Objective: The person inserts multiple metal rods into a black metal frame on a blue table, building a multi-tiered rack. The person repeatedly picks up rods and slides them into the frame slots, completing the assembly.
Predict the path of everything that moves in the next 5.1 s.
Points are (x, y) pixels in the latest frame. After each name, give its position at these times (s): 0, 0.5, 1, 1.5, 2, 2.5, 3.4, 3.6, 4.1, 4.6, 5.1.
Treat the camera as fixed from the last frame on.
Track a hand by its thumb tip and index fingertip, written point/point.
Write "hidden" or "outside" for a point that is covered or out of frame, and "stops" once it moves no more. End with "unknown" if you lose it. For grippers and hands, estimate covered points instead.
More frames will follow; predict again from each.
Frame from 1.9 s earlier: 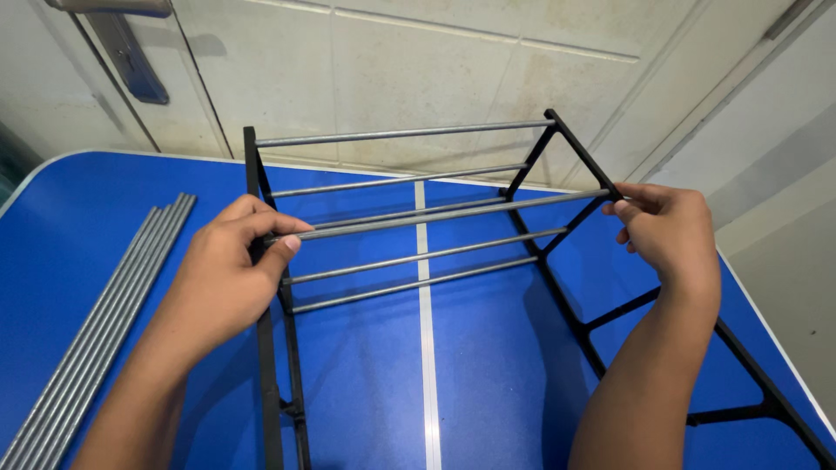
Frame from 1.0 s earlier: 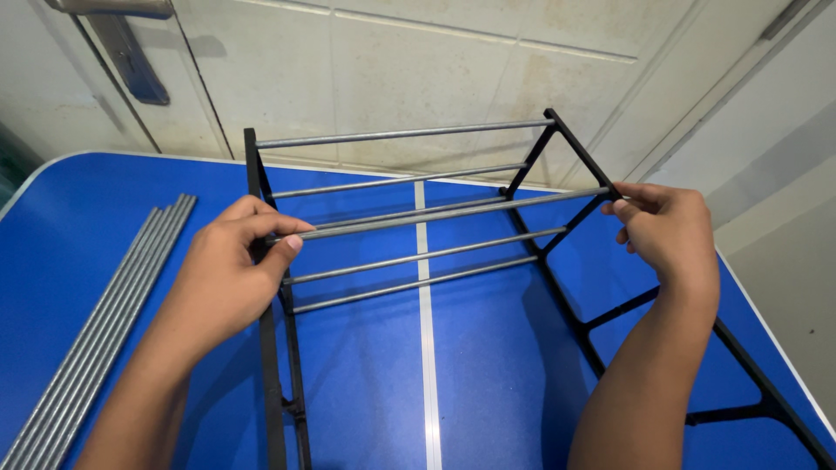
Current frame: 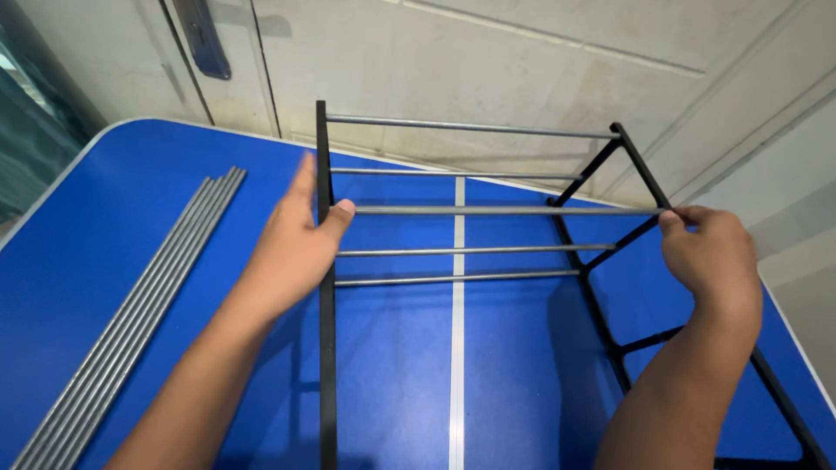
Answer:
black rack frame with crossbars: (483, 268) (487, 271) (503, 267) stops
silver metal rod: (496, 210) (496, 210) (523, 186) stops
silver metal rod: (157, 316) (157, 316) (157, 316) (157, 316) (189, 302) (187, 159) (271, 248) (316, 242) (503, 279) (540, 288) (588, 229)
left hand: (349, 200)/(308, 152) (359, 203)/(320, 145) (334, 171)/(348, 155) (225, 233)/(201, 223) (215, 241)/(215, 231) (215, 139)/(202, 124) (301, 222)/(261, 196) (313, 185)/(303, 186) (407, 251)/(408, 231) (346, 230)/(322, 170) (373, 282)/(342, 205)
right hand: (667, 212)/(676, 210) (672, 204)/(680, 226) (565, 217)/(575, 196) (546, 190)/(552, 176) (545, 190)/(548, 174) (551, 203)/(557, 178) (408, 309)/(442, 249) (467, 279)/(438, 246) (512, 276)/(500, 258) (540, 280)/(540, 257) (588, 207)/(600, 200)

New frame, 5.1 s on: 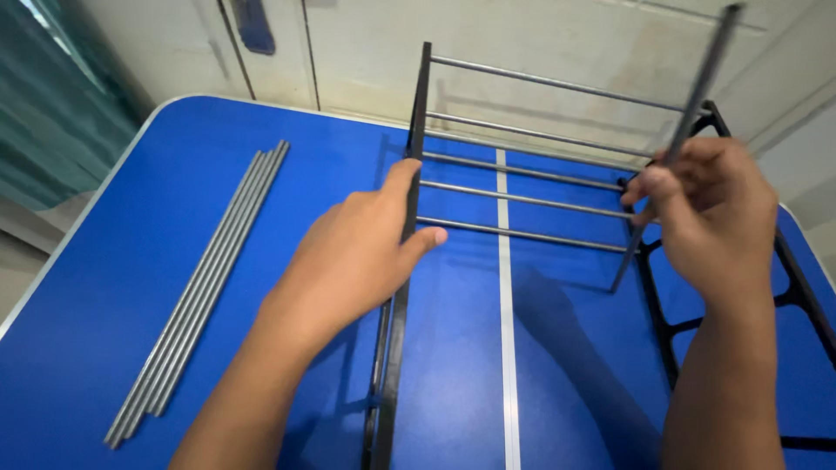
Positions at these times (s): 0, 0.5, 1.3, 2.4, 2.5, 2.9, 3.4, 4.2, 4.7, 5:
black rack frame with crossbars: (555, 238) (560, 239) (553, 230) (548, 210) (547, 211) (548, 211) (551, 224) (549, 229) (540, 228) (542, 225)
silver metal rod: (662, 176) (681, 153) (581, 294) (522, 280) (523, 277) (523, 274) (536, 280) (531, 284) (548, 287) (548, 285)
left hand: (438, 237)/(406, 165) (437, 225)/(406, 167) (411, 173)/(395, 153) (380, 269)/(383, 256) (380, 269)/(383, 257) (383, 276)/(385, 264) (395, 276)/(389, 264) (401, 279)/(411, 248) (415, 285)/(414, 279) (413, 282)/(413, 277)
right hand: (651, 165)/(664, 157) (704, 119)/(721, 118) (555, 288)/(536, 273) (469, 284)/(466, 275) (469, 283)/(466, 274) (472, 282)/(468, 273) (484, 287)/(469, 274) outside (674, 303)/(669, 292) (665, 300)/(669, 292)

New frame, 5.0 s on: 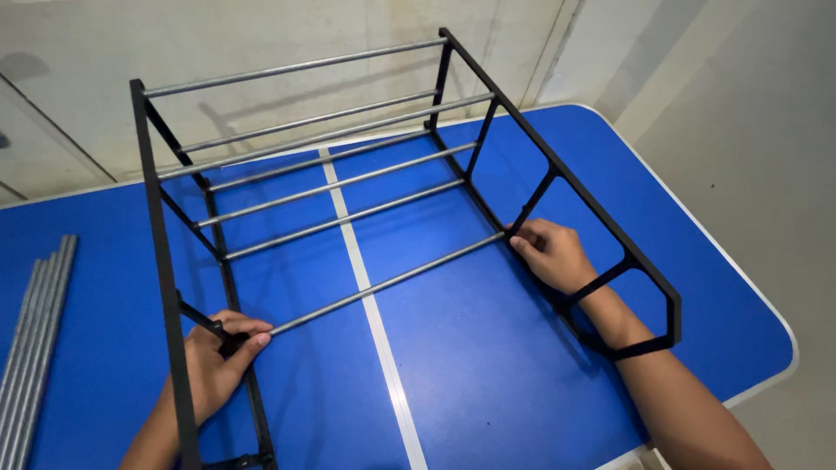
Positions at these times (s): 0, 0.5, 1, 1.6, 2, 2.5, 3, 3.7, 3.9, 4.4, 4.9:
black rack frame with crossbars: (366, 225) (373, 227) (372, 228) (371, 231) (373, 226) (335, 238) stops
silver metal rod: (389, 282) (393, 287) (391, 285) (390, 286) (388, 287) (358, 302) stops
silver metal rod: hidden hidden hidden hidden hidden hidden (13, 410) (91, 386) (48, 376) (140, 354) (169, 337)
left hand: (267, 335)/(267, 329) (265, 336)/(262, 331) (263, 334)/(261, 331) (268, 332)/(264, 329) (268, 332)/(258, 318) (235, 343)/(210, 303) (72, 354)/(34, 355) (94, 354)/(86, 345) (59, 349)/(43, 336) (123, 392)/(115, 376) (118, 391)/(117, 374)
right hand: (512, 240)/(515, 230) (511, 237)/(514, 228) (510, 239)/(510, 229) (510, 239)/(512, 231) (509, 243)/(514, 236) (544, 209)/(543, 200) (583, 281)/(576, 264) (331, 352)/(318, 340) (327, 318)/(310, 313) (251, 352)/(193, 343) (302, 262)/(291, 247)

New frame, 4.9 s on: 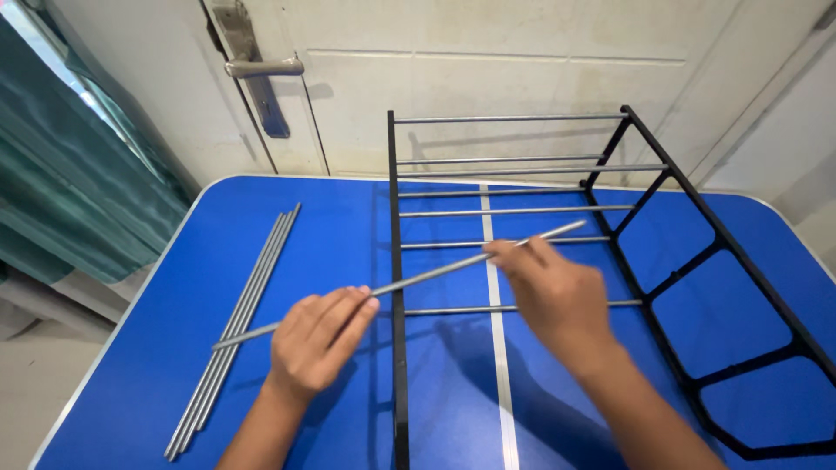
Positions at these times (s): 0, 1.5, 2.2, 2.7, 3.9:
silver metal rod: (402, 283) (527, 276) (530, 290) (532, 287) (517, 288)
left hand: (359, 309)/(368, 296) (400, 313)/(398, 288) (399, 309)/(396, 297) (396, 307)/(397, 298) (393, 299)/(396, 291)
right hand: (496, 262)/(491, 247) (510, 289)/(499, 278) (501, 301)/(492, 290) (492, 304)/(483, 290) (673, 299)/(666, 283)

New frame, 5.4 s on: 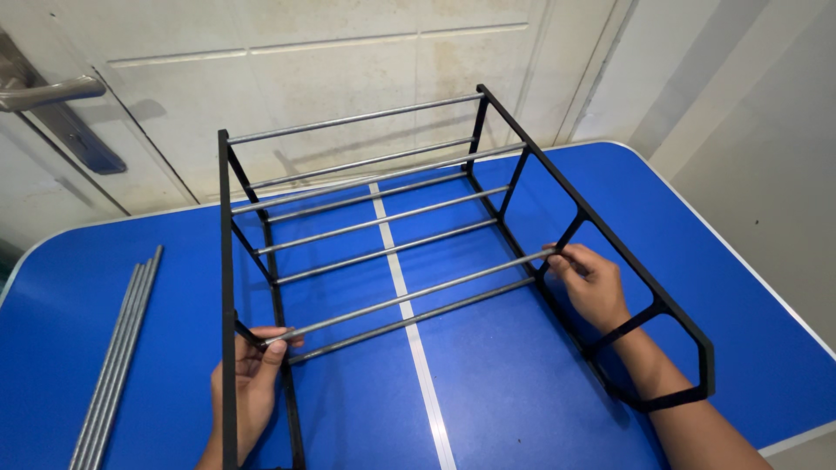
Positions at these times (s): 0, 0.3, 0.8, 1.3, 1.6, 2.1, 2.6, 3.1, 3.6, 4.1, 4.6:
silver metal rod: hidden hidden hidden (94, 407) (94, 407) (113, 400) (145, 391) (120, 336) (256, 305) (328, 279) (388, 254)
silver metal rod: hidden hidden hidden hidden hidden (44, 458) (71, 446) stops
left hand: (283, 341)/(285, 330) (284, 340)/(277, 321) (271, 337)/(251, 306) (195, 342)/(128, 333) (195, 348)/(130, 340) (188, 347)/(139, 332) (162, 356)/(156, 346) (149, 326)/(133, 307) (240, 326)/(252, 295) (213, 312)/(194, 299) (214, 351)/(194, 316)
right hand: (554, 258)/(547, 249) (550, 262)/(546, 248) (547, 269)/(551, 257) (589, 243)/(575, 228) (589, 253)/(582, 233) (521, 302)/(508, 287) (406, 293)/(395, 282) (351, 294)/(335, 281) (371, 256)/(347, 246) (376, 268)/(355, 254) (402, 256)/(387, 251)

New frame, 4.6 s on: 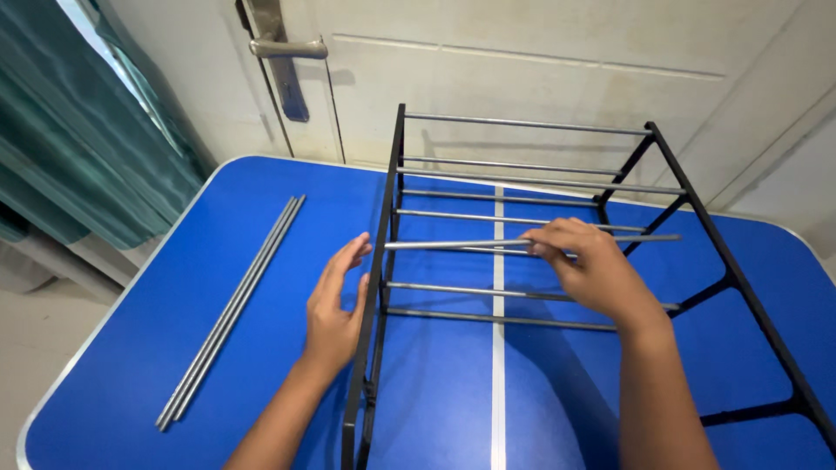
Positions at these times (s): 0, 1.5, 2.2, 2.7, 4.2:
silver metal rod: (529, 242) (545, 261) (550, 270) (545, 269) (538, 264)
left hand: (365, 271)/(363, 237) (363, 277)/(368, 244) (421, 235)/(428, 218) (451, 265)/(454, 240) (442, 264)/(451, 252)
right hand: (538, 249)/(525, 240) (529, 258)/(525, 265) (630, 269)/(640, 233) (751, 303)/(753, 260) (757, 298)/(746, 263)

